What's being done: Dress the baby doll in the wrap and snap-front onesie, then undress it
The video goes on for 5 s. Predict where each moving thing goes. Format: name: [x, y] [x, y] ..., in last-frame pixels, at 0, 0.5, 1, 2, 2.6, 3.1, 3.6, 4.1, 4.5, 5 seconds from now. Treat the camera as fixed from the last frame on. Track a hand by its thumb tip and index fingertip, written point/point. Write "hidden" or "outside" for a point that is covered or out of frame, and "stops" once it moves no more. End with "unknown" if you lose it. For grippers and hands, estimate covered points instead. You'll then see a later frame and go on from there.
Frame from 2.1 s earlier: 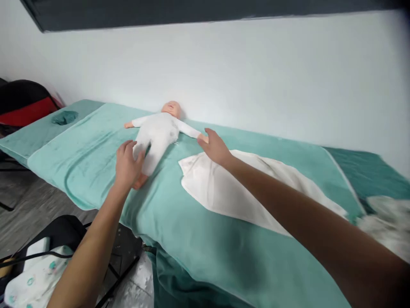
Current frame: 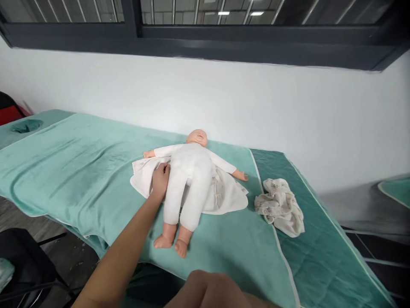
baby doll with white cloth body: [191, 162] [191, 162] [191, 169] [198, 172] [196, 171] [192, 169] stops
white patterned snap-front baby top: [215, 190] [218, 189] [156, 176] [169, 181] [171, 183] [171, 182] [168, 181] [172, 165] [178, 162] [180, 167]
left hand: [172, 163]/[175, 166] [172, 162]/[175, 161] [171, 164]/[176, 162] [151, 157]/[153, 157] [160, 154]/[160, 155] [163, 164]/[162, 164] [173, 158]/[171, 159] [187, 145]/[183, 148] [194, 179]/[196, 171] [177, 192]/[179, 189]

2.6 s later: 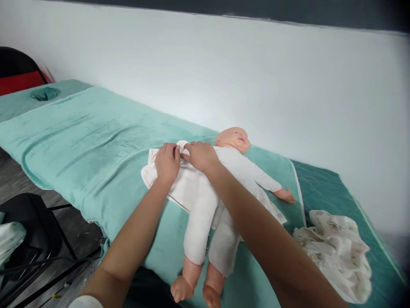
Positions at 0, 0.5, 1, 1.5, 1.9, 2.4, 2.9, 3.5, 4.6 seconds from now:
white patterned snap-front baby top: [184, 185] [185, 184] [182, 182] [191, 167] [202, 167] [202, 173] [209, 179] [204, 183] [204, 183]
left hand: [178, 148]/[177, 149] [179, 161]/[178, 161] [194, 157]/[191, 158] [217, 144]/[210, 147] [221, 195]/[226, 185] [194, 204]/[197, 200] [199, 204]/[205, 196] [146, 159]/[150, 146] [179, 207]/[181, 207]
right hand: [181, 155]/[187, 151] [232, 152]/[231, 147] [252, 171]/[251, 168] [238, 173]/[240, 160] [238, 173]/[241, 161] [238, 174]/[241, 162] [239, 173]/[241, 162] [244, 176]/[242, 169] [223, 153]/[223, 149]

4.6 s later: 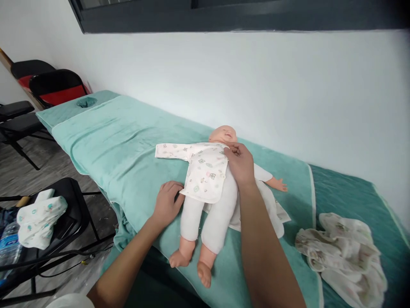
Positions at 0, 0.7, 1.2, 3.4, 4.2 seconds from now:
baby doll with white cloth body: [213, 171] [213, 171] [211, 166] [206, 156] [212, 160]
white patterned snap-front baby top: [205, 173] [205, 173] [203, 165] hidden [236, 171]
left hand: [183, 192]/[185, 193] [179, 182]/[180, 175] [196, 158]/[199, 153] [254, 174]/[251, 175] [259, 168]/[255, 156]
right hand: [226, 149]/[227, 146] [241, 172]/[240, 172] [235, 172]/[238, 163] unknown

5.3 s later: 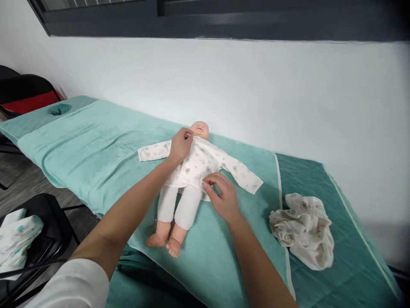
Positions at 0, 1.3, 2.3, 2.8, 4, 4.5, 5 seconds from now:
white patterned snap-front baby top: [197, 163] [185, 161] [194, 163] [190, 164] [194, 165] [194, 165] [188, 164]
left hand: [191, 138]/[194, 136] [160, 185]/[167, 180] [146, 154]/[147, 144] [139, 150]/[144, 141] [140, 149]/[144, 142] [140, 149]/[144, 142] [144, 159]/[150, 148]
right hand: [203, 184]/[203, 186] [202, 196]/[203, 190] [213, 199]/[216, 185] [213, 204]/[210, 202] [263, 173]/[271, 167] [237, 170]/[242, 164] [213, 184]/[219, 172]

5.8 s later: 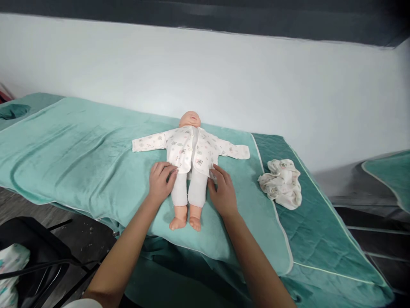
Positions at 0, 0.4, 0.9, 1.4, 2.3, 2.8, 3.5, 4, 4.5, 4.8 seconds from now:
baby doll with white cloth body: [191, 151] [191, 151] [192, 151] [197, 144] stops
white patterned snap-front baby top: [192, 151] [192, 151] [193, 151] [196, 145] [196, 144] [196, 144] [196, 141] [196, 146] stops
left hand: [176, 173]/[179, 169] [173, 171]/[176, 168] [173, 145]/[178, 146] [179, 139]/[183, 137] [156, 136]/[164, 133] [178, 152]/[177, 144] [171, 153]/[173, 157] [158, 148]/[160, 157] [156, 152]/[152, 151] [156, 155]/[149, 151]
right hand: [211, 180]/[208, 169] [217, 176]/[217, 171] [219, 150]/[211, 149] [221, 147]/[212, 142] [247, 164]/[247, 160] [259, 189]/[266, 178] [219, 163]/[216, 164] [238, 161]/[233, 165] [230, 163]/[227, 163] [240, 162]/[234, 167]

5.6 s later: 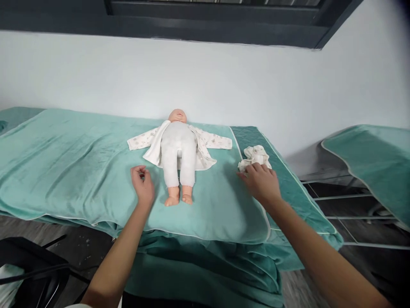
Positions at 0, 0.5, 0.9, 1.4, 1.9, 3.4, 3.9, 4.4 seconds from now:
white patterned baby pants: [256, 161] [247, 169] [209, 211] [197, 296] [210, 233] [210, 204] [206, 222] [185, 212]
left hand: [147, 170]/[146, 168] [172, 183]/[175, 178] [222, 164]/[209, 137] [237, 183]/[207, 159] [220, 189]/[213, 170] [205, 170]/[207, 152] [205, 162]/[201, 179] [196, 179]/[180, 186]
right hand: [240, 173]/[245, 172] [238, 165]/[244, 171] [204, 149]/[207, 156] unknown

